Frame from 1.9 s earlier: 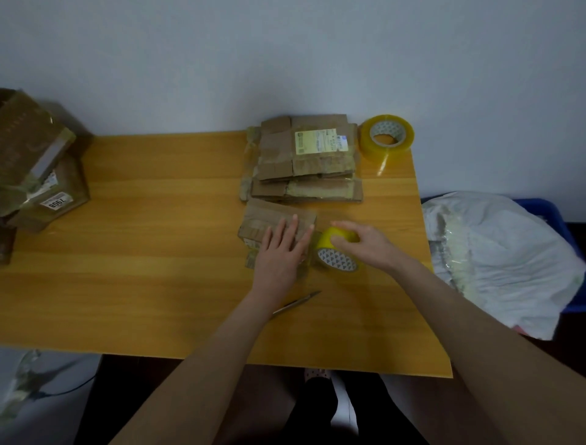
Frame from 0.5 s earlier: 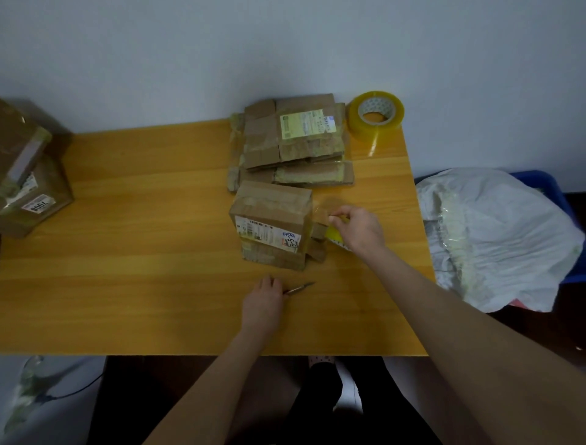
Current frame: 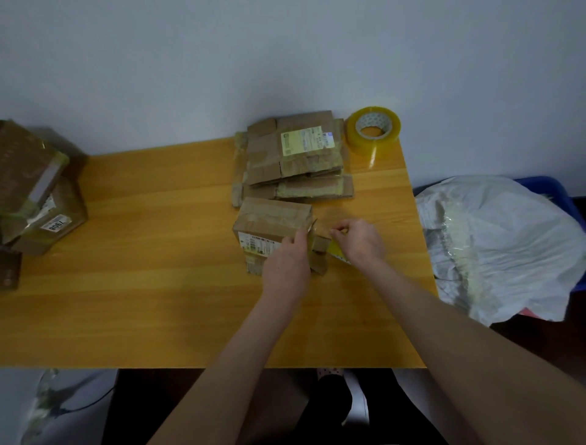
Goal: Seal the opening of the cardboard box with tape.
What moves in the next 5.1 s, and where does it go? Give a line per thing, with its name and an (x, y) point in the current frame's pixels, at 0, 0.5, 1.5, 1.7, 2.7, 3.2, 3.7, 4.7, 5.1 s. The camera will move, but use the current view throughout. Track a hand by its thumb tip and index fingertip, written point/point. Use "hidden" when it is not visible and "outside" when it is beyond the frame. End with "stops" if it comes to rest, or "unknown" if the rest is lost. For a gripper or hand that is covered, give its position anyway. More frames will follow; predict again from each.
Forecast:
small cardboard box: (273, 231) (273, 231) (273, 231) (273, 231) (273, 231) (269, 225) (249, 230) (268, 231) (276, 230)
thin yellow tape roll: (340, 250) (340, 247) (355, 256) (354, 253) (360, 226) (380, 256) stops
utility knife: (306, 234) (311, 249) (320, 273) (314, 277) stops
left hand: (297, 248)/(302, 229) (297, 241)/(304, 233) (312, 275)/(314, 265) (324, 235)/(325, 233) (345, 212)/(335, 217) (299, 232)/(260, 206) (259, 255)/(246, 217) (269, 227)/(262, 205) (282, 245)/(270, 215)
right hand: (332, 227)/(332, 226) (332, 223)/(331, 225) (346, 229)/(348, 229) (345, 227)/(347, 228) (349, 221)/(360, 194) (303, 227)/(310, 194) (281, 245)/(278, 236) (300, 242)/(297, 227) (305, 297)/(328, 281)

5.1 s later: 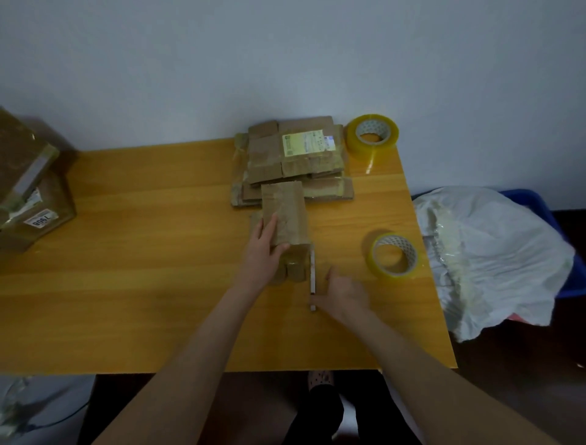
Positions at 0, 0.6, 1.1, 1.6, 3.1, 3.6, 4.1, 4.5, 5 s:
small cardboard box: (285, 224) (287, 225) (287, 224) (300, 226) stops
thin yellow tape roll: (393, 255) (393, 255) (393, 255) (369, 242) (344, 157) (342, 129) (350, 165) (353, 207) (354, 269)
utility knife: (313, 278) (332, 232) (246, 210) (234, 258) (226, 271) stops
left hand: (285, 242)/(273, 212) (285, 238)/(276, 213) (255, 212)/(260, 225) (235, 262)/(227, 258) (330, 180)/(328, 172) (317, 128)/(300, 106) (310, 149)/(309, 156) (292, 197)/(294, 205) (267, 234)/(269, 239)
right hand: (307, 296)/(329, 281) (330, 249)/(332, 264) (310, 233)/(323, 232) (359, 249)/(361, 248) (347, 170)/(344, 161) (350, 172)/(347, 156) (334, 186)/(340, 188) (328, 212)/(345, 216) (347, 265)/(351, 268)

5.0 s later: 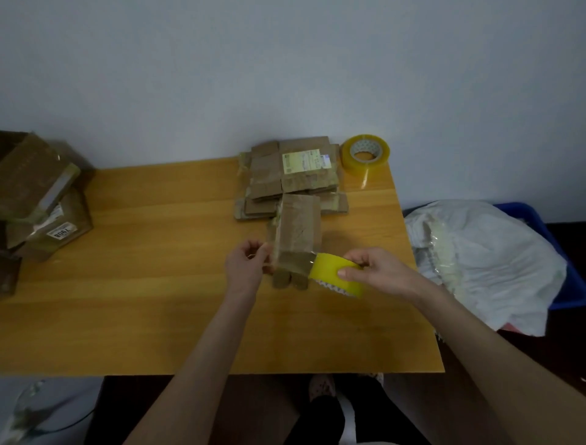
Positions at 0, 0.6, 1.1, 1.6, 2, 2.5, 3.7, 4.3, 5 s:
small cardboard box: (297, 235) (297, 235) (297, 235) (286, 234) (282, 232) (281, 233) (283, 236) (289, 234) (289, 234)
thin yellow tape roll: (337, 274) (352, 268) (340, 255) (315, 249) (315, 253) (323, 258) (325, 256) (323, 256) (339, 261)
utility knife: (228, 277) (228, 277) (228, 277) (228, 277) (228, 277) (228, 277) (228, 277) (233, 274) (313, 242)
left hand: (265, 245)/(267, 249) (255, 249)/(255, 250) (258, 244)/(258, 246) (262, 244)/(257, 239) (276, 267)/(288, 242) (266, 269)/(282, 244) (278, 257)/(280, 241) (224, 288)/(224, 284) (305, 246)/(306, 239)
right hand: (337, 273)/(340, 276) (346, 261)/(344, 245) (336, 250)/(337, 237) (309, 247)/(313, 235) (310, 256)/(315, 240) (319, 265)/(326, 254) (315, 248)/(320, 245) (321, 248)/(323, 245) (330, 257)/(331, 250)

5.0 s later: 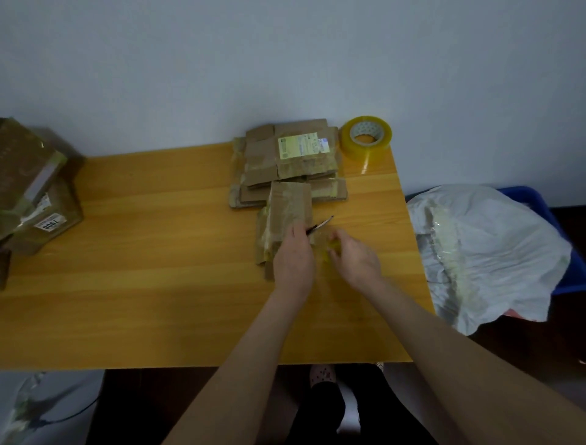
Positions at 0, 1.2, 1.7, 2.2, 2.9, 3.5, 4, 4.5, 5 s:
thin yellow tape roll: (339, 250) (347, 242) (339, 245) (347, 246) (352, 249) (356, 238) (352, 235) (361, 254) (341, 267)
utility knife: (311, 230) (314, 250) (313, 252) (301, 282) (299, 304) stops
left hand: (303, 234)/(304, 227) (305, 269)/(306, 238) (303, 266)/(309, 239) (287, 286)/(293, 275) (282, 248)/(292, 228) (335, 216)/(334, 210) (331, 209)/(327, 213) (255, 244)/(258, 224) (270, 248)/(251, 222)
right hand: (329, 246)/(331, 238) (334, 227)/(339, 231) (328, 230)/(330, 235) (334, 229)/(338, 235) (341, 235)/(344, 238) (345, 224)/(347, 220) (343, 228)/(345, 203) (348, 258)/(343, 245) (284, 250)/(300, 217)

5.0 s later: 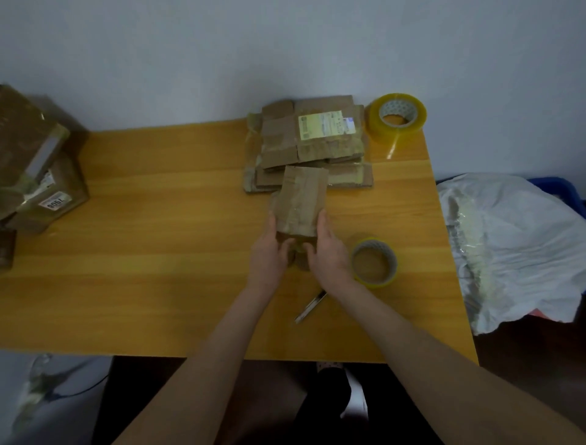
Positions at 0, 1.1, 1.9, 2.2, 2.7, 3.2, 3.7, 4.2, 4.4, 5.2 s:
small cardboard box: (300, 209) (302, 209) (299, 210) (278, 219) (266, 227) (285, 229) (295, 219) (295, 207) (282, 216) (279, 220)
left hand: (290, 238)/(270, 209) (284, 217)/(295, 235) (305, 246)/(271, 192) (255, 227)/(281, 187) (261, 240)/(241, 222) (267, 246)/(253, 228) (266, 244)/(266, 234) (286, 240)/(276, 243) (268, 242)/(261, 241) (289, 246)/(294, 221)
right hand: (306, 242)/(324, 206) (319, 214)/(324, 240) (329, 215)/(336, 204) (286, 236)/(289, 194) (279, 236)/(288, 239) (295, 231)/(298, 237) (286, 228)/(331, 212) (289, 212)/(337, 200) (271, 224)/(316, 215) (344, 272)/(370, 258)

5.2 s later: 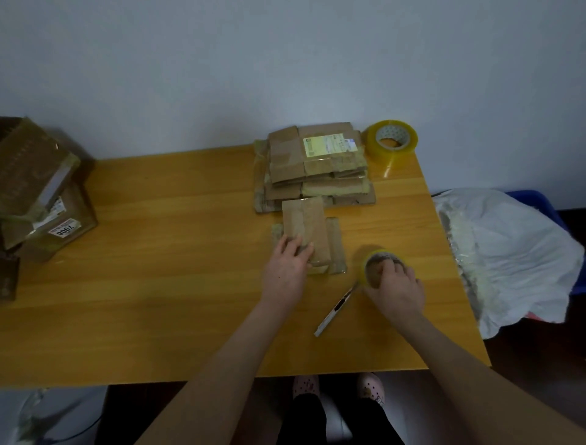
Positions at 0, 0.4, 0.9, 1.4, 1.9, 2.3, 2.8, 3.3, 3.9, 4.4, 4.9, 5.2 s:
small cardboard box: (306, 235) (318, 241) (347, 261) (347, 261) (347, 261) (347, 261) (347, 261) (315, 246) (320, 247) (318, 245) (313, 244) (310, 245)
thin yellow tape roll: (382, 270) (393, 261) (379, 226) (390, 257) (390, 280) (384, 265) (370, 255) (352, 258) (357, 273) (373, 268) (386, 269) (387, 266)
utility knife: (336, 310) (336, 310) (336, 310) (336, 310) (336, 310) (336, 310) (336, 310) (336, 310) (336, 310) (336, 310) (336, 310) (347, 299)
left hand: (308, 260)/(311, 237) (309, 265)/(314, 239) (331, 217)/(310, 188) (321, 225)/(323, 237) (271, 263)/(277, 267) (260, 275)/(269, 277) (267, 273)/(272, 274) (274, 260)/(259, 251) (303, 289)/(319, 249) (301, 288)/(319, 247) (309, 287)/(322, 247) (350, 308)/(348, 290)
right hand: (360, 284)/(382, 269) (387, 266)/(386, 255) (382, 245)/(376, 227) (365, 250)/(385, 260) (371, 276)/(391, 279) (365, 255)/(361, 235) (352, 254)/(354, 246) (335, 256)/(343, 252) (356, 276)/(353, 259) (361, 263)/(363, 249) (371, 258)/(366, 249) (370, 250)/(368, 249)

